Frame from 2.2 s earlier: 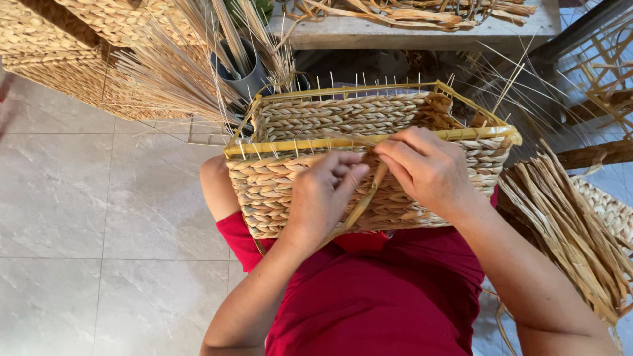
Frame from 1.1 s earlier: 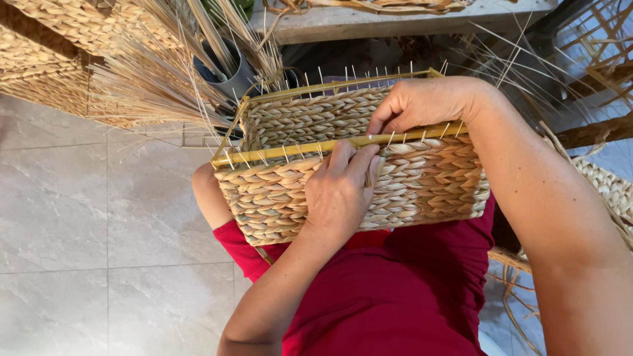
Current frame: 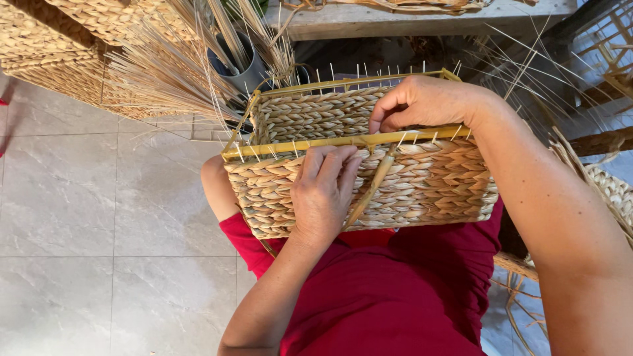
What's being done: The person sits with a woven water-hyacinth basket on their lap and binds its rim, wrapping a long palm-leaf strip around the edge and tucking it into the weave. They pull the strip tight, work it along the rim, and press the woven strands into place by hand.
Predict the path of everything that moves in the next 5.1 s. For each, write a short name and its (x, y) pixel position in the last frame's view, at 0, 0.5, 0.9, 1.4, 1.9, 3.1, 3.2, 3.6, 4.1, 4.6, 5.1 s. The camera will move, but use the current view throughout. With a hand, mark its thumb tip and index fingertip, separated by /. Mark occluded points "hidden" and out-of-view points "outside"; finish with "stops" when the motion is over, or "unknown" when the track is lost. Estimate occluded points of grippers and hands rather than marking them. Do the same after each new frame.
tan dried leaf strip: (362, 203) (362, 203) (362, 203) (349, 217) (369, 180) (224, 161) (213, 145) (277, 116) (283, 163) (299, 163) (248, 182)
short brown dried leaf strip: hidden hidden (353, 167) (331, 167) (310, 171) hidden hidden hidden hidden (339, 176) (348, 164)
left hand: (358, 159)/(351, 150) (361, 160)/(351, 151) (340, 189)/(333, 185) (293, 185)/(294, 185) (378, 228)/(349, 158) (321, 154)/(319, 139) (315, 166)/(307, 152) (349, 149)/(345, 146) (351, 174)/(353, 160) (312, 183)/(303, 173) (338, 203)/(328, 159)
right hand: (383, 132)/(371, 134) (381, 136)/(370, 138) (373, 123)/(364, 120) (386, 150)/(387, 147) (402, 146)/(396, 136) (357, 159)/(360, 147) (357, 151)/(362, 142) (369, 145)/(372, 139) (363, 147)/(357, 140) (357, 152)/(362, 147) (359, 151)/(360, 138)

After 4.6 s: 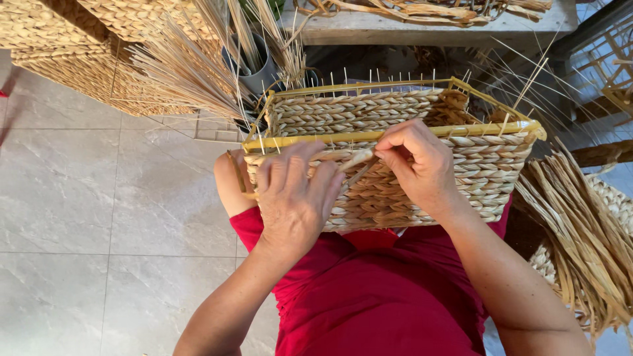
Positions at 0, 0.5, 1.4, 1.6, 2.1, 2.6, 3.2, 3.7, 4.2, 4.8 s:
tan dried leaf strip: (321, 158) (271, 175) (259, 193) (262, 202) (323, 174) (318, 181) stops
short brown dried leaf strip: (358, 173) (367, 161) (356, 133) (347, 143) (332, 154) (330, 147) (343, 147) (328, 144) stops
left hand: (336, 177)/(328, 167) (359, 198)/(353, 154) (349, 149)/(345, 141) (356, 162)/(353, 155) (326, 162)/(314, 163) (311, 149)/(309, 140) (331, 136)/(331, 115) (307, 142)/(301, 142) (255, 157)/(250, 150) (264, 180)/(261, 177)
right hand: (378, 150)/(383, 144) (380, 148)/(382, 135) (367, 145)/(370, 136) (370, 144)/(365, 135) (355, 151)/(358, 147) (385, 135)/(381, 126) (384, 149)/(377, 124) (464, 131)/(465, 129) (603, 173)/(604, 167) (573, 172)/(582, 168)

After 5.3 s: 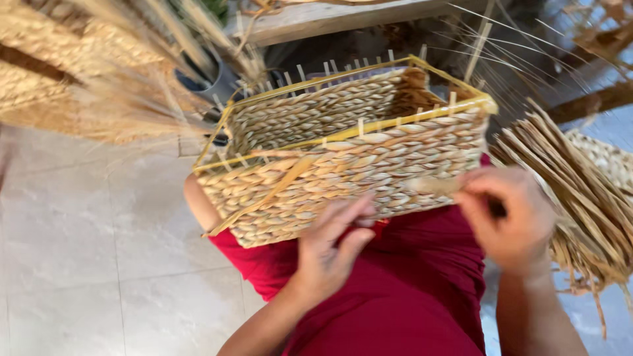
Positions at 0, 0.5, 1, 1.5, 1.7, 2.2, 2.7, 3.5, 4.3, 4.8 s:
tan dried leaf strip: (269, 196) (269, 196) (269, 196) (269, 196) (269, 196) (269, 196) (284, 181) (176, 240) (151, 216) (200, 172)
long pale dried leaf strip: (435, 185) (274, 222) (175, 296) (148, 268) (134, 252) (186, 228) (185, 223) (193, 238) (238, 187) (181, 260)
left hand: (362, 230)/(363, 205) (124, 236)/(155, 216) outside outside (246, 187)/(244, 170) (271, 159)/(267, 147) (283, 166)/(278, 147) (279, 194)/(269, 156) (239, 174)/(239, 171) (258, 177)/(252, 176)
right hand: (459, 188)/(478, 182) (373, 231)/(362, 213) (413, 212)/(406, 200) (399, 189)/(391, 178) (334, 174)/(326, 161) (297, 157)/(302, 151) (309, 171)/(312, 169) (292, 153)/(295, 146) (267, 178)/(258, 161) (279, 155)/(279, 150)

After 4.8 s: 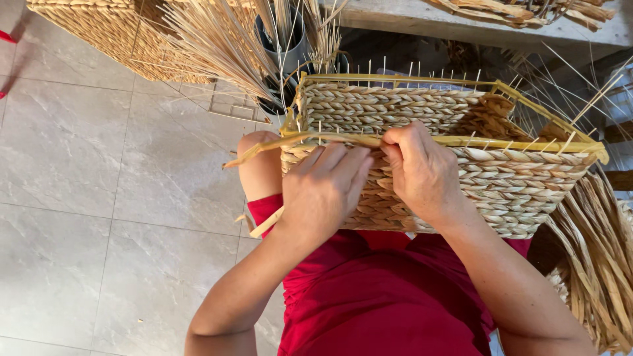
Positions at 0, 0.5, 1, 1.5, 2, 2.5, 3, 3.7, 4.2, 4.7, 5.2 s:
tan dried leaf strip: (302, 137) (315, 180) (274, 169) (331, 153) (280, 166) hidden hidden (344, 160) (328, 177) (262, 215) (320, 148)
long pale dried leaf strip: (267, 222) (259, 238) (345, 183) (319, 207) (261, 231) (200, 176) (229, 149) (208, 175) (226, 164) (216, 170) (195, 185)
left hand: (370, 161)/(364, 158) (379, 163)/(385, 151) (343, 158)/(329, 139) (319, 166)/(302, 150) (353, 167)/(360, 149) (336, 158)/(325, 134) (359, 149)/(356, 141) (330, 159)/(312, 132) (309, 171)/(300, 167) (332, 175)/(337, 156) (308, 152)/(305, 146)
right hand: (385, 144)/(392, 139) (394, 144)/(398, 137) (381, 152)/(387, 140) (384, 143)/(394, 139) (409, 134)/(406, 126) (360, 151)/(366, 142) (374, 144)/(376, 133) (362, 153)/(367, 141) (365, 142)/(370, 142) (373, 139)/(373, 125) (334, 157)/(333, 142)

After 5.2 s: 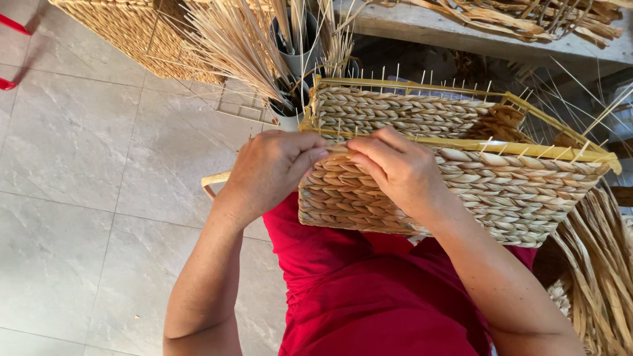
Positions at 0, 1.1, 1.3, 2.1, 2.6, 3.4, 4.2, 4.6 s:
tan dried leaf strip: (334, 149) (304, 185) (285, 190) (261, 158) hidden hidden hidden (308, 169)
long pale dried leaf strip: (216, 178) (244, 188) (239, 192) (236, 200) (203, 181) (169, 72) (222, 143) (210, 164)
left hand: (327, 151)/(323, 146) (355, 161)/(355, 151) (342, 157)/(333, 132) (333, 185)/(330, 156) (322, 160)/(323, 142) (333, 144)/(337, 134) (315, 151)/(295, 125) (284, 150)/(284, 153)
right hand: (351, 157)/(351, 143) (366, 142)/(359, 134) (366, 141)/(352, 135) (358, 141)/(365, 136) (340, 167)/(338, 144) (350, 136)/(356, 128) (340, 143)/(346, 136) (342, 139)/(342, 139)

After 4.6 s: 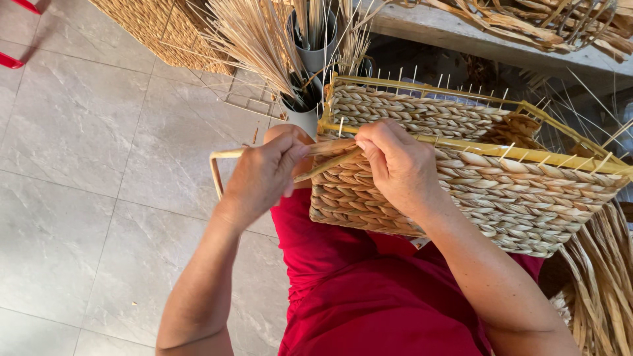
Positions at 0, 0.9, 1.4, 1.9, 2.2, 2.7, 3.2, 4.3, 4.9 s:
tan dried leaf strip: (326, 165) (322, 142) (303, 61) (277, 100) (276, 114) (288, 138) hidden hidden (311, 183)
long pale dried leaf strip: (229, 154) (213, 146) (233, 163) (251, 174) (320, 151) (309, 155) (218, 187) (202, 71) (246, 139)
left hand: (303, 145)/(302, 147) (290, 134)/(302, 149) (329, 131)/(342, 117) (339, 146)/(338, 135) (312, 131)/(307, 117) (299, 148)/(289, 123) (312, 153)/(314, 135) (317, 169)/(316, 162) (316, 137)/(310, 125)
right hand: (363, 137)/(363, 137) (339, 152)/(340, 137) (351, 128)/(357, 120) (347, 131)/(345, 127) (339, 139)/(345, 129) (344, 131)/(352, 127) (333, 152)/(330, 127) (336, 129)/(339, 115) (340, 140)/(342, 132)

